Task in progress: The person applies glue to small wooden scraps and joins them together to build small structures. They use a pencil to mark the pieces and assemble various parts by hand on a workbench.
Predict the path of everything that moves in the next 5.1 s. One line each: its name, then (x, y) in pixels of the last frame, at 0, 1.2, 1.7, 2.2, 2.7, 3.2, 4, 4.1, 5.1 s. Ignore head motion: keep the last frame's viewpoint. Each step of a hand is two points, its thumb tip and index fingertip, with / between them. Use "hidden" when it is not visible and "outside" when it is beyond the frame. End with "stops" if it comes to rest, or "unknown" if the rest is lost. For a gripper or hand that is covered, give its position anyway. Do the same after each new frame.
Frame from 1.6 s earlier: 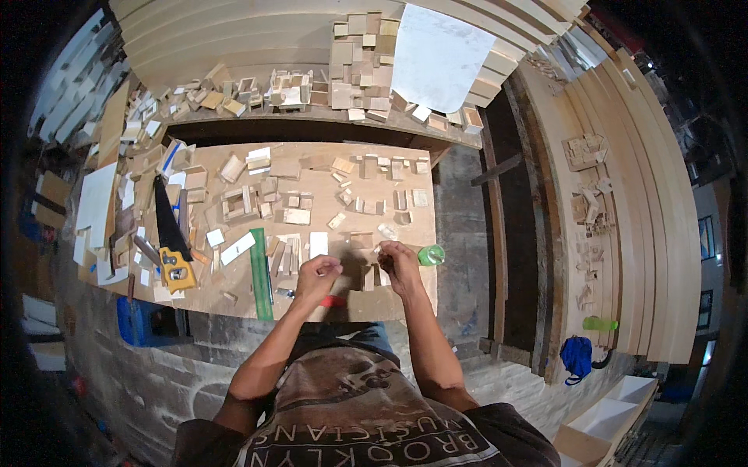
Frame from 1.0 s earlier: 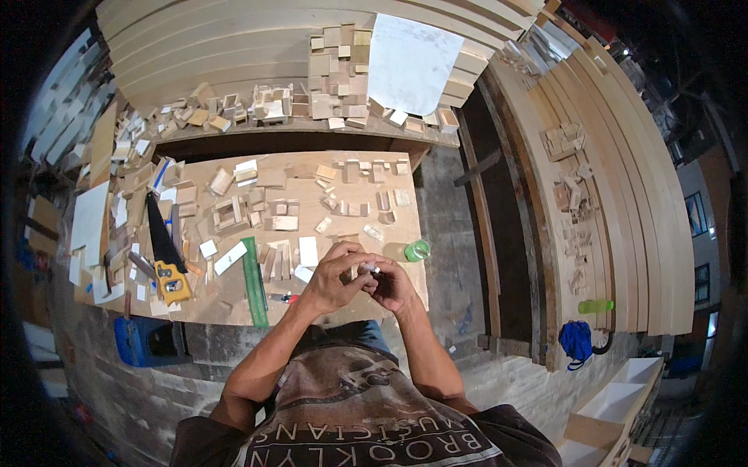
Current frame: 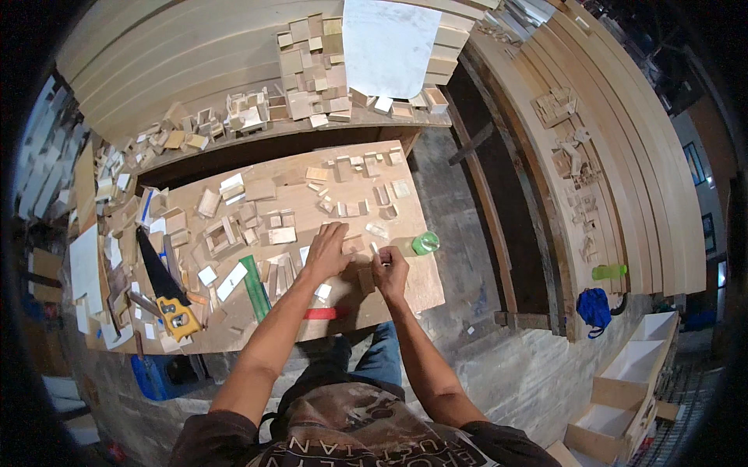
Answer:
thin wooden glue stick: (376, 252) (364, 245) (364, 244) (363, 243) hidden hidden hidden hidden hidden
left hand: (351, 257)/(346, 227) (347, 250)/(349, 242) (349, 250)/(350, 241) (344, 253)/(348, 242) (346, 254)/(349, 240) (346, 255)/(348, 242) (347, 259)/(346, 238) (345, 258)/(345, 237) (342, 260)/(342, 230)
right hand: (377, 255)/(381, 252) (360, 249)/(367, 248) (361, 247)/(365, 248) (361, 246)/(366, 247) (371, 251)/(373, 228) (365, 251)/(358, 240) (362, 251)/(359, 241) (362, 252)/(359, 240) (374, 256)/(368, 226)

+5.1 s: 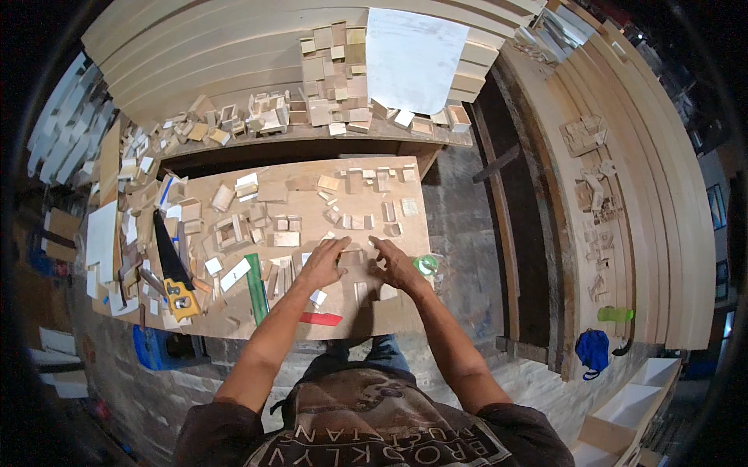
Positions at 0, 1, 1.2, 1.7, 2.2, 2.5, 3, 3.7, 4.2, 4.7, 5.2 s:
thin wooden glue stick: hidden (446, 348) (453, 348) (435, 327) (355, 288) (340, 285) (363, 292) (428, 264) (424, 263) (425, 263) (440, 258)
small flat wooden piece: (325, 196) (336, 193) (338, 193) (334, 227) (318, 270) (322, 289) (346, 295) (390, 286) (392, 288) (393, 291) (395, 295)
left hand: (343, 269)/(347, 239) (335, 200)/(333, 201) (337, 195)/(337, 193) (333, 226)/(338, 219) (319, 263)/(323, 259) (324, 283)/(323, 281) (345, 289)/(346, 289) (378, 281)/(381, 277) (384, 287)/(380, 278) (381, 285)/(382, 281) (383, 288)/(382, 288)
right hand: (374, 270)/(372, 240) (438, 346)/(441, 338) (440, 344)/(443, 336) (428, 328)/(431, 321) (351, 296)/(353, 284) (333, 288)/(334, 277) (355, 292)/(356, 287) (433, 269)/(430, 264) (432, 266)/(425, 259) (426, 266)/(426, 260) (449, 259)/(447, 257)

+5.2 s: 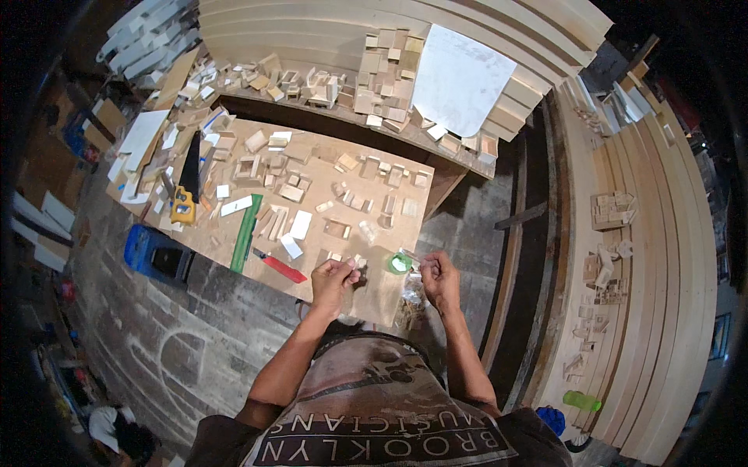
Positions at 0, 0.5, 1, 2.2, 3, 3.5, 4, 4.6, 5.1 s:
thin wooden glue stick: (415, 258) (390, 260) (387, 256) (392, 259) (382, 265) (383, 269) (371, 262) (354, 250) (345, 244)
small flat wooden piece: (353, 265) (365, 260) (367, 256) (361, 258) (364, 262) (361, 261) (349, 261) (329, 241) (321, 230)
left hand: (351, 262)/(351, 263) (359, 263)/(361, 255) (360, 262)/(363, 254) (357, 263)/(362, 255) (358, 267)/(365, 261) (358, 267)/(363, 261) (345, 264)/(349, 258) (323, 243)/(330, 242) (314, 234)/(320, 231)
right hand: (422, 262)/(422, 260) (409, 269)/(404, 258) (405, 270)/(403, 259) (403, 271)/(403, 261) (397, 274)/(395, 266) (401, 270)/(397, 265) (388, 268)/(385, 261) (366, 261)/(365, 251) (359, 256)/(355, 247)

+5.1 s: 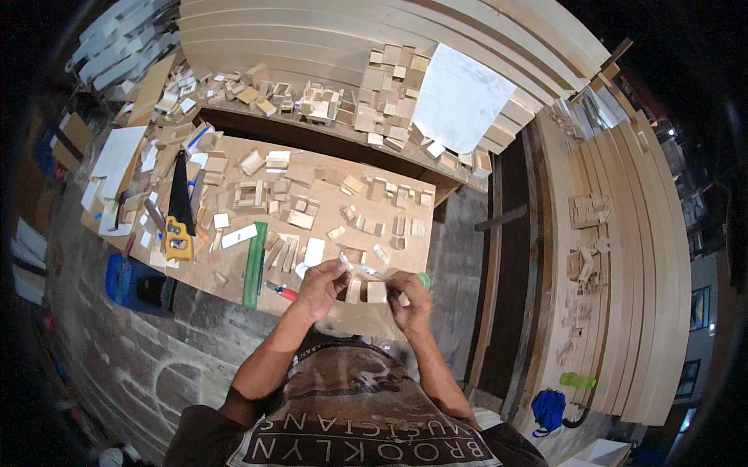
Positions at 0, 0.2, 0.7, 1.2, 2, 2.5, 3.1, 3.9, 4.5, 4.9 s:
thin wooden glue stick: (379, 277) (430, 269) (427, 282) (434, 286) (378, 280) (355, 252) (358, 253) (359, 254) hidden hidden
small flat wooden piece: (345, 262) (323, 261) (329, 255) (341, 255) (337, 256) (342, 253) (344, 257) (346, 258) (348, 259) hidden
left hand: (338, 267)/(343, 262) (324, 264)/(323, 259) (327, 255)/(326, 252) (342, 256)/(338, 258) (334, 265)/(335, 249) (335, 262)/(347, 242) (344, 264)/(353, 242) (345, 264)/(352, 244) stops
right hand: (393, 287)/(391, 279) (437, 280)/(439, 274) (427, 288)/(436, 277) (435, 295)/(443, 284) (380, 279)/(381, 272) (344, 263)/(346, 257) (348, 266)/(348, 260) (348, 266)/(349, 259) (360, 266)/(363, 244) (353, 263)/(351, 256)

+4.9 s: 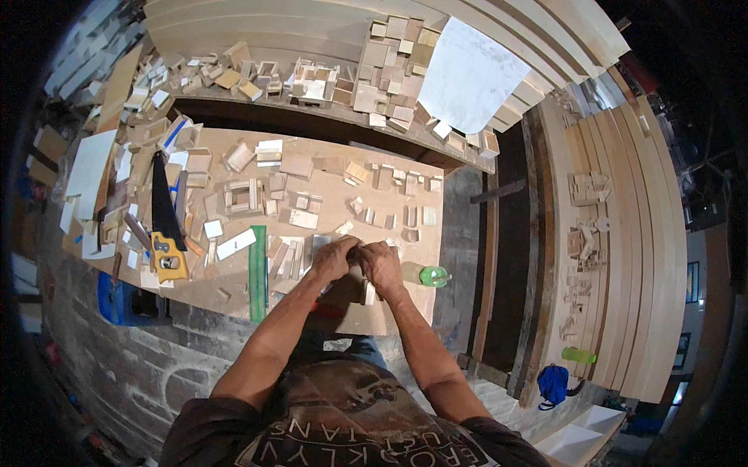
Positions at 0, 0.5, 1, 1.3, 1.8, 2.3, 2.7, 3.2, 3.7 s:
right hand: (364, 259)/(361, 252) (363, 260)/(362, 256) (368, 260)/(369, 248) (378, 266)/(381, 242) (375, 264)/(375, 248) (372, 258)/(372, 251) (369, 261)/(363, 253) (367, 259)/(363, 252) (366, 258)/(366, 258)

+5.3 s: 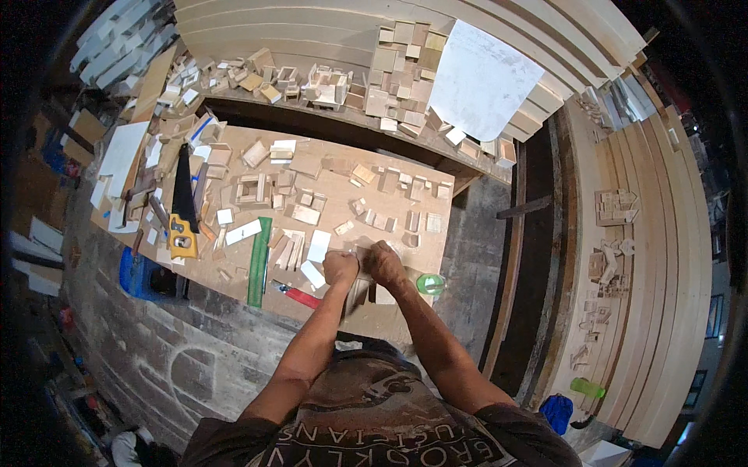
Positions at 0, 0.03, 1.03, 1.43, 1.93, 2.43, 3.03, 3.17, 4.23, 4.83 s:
left hand: (349, 254)/(346, 258) (349, 255)/(347, 258) (354, 253)/(351, 254) (353, 255)/(344, 252) (351, 259)/(357, 245) (351, 260)/(357, 243) (351, 258)/(354, 247) stops

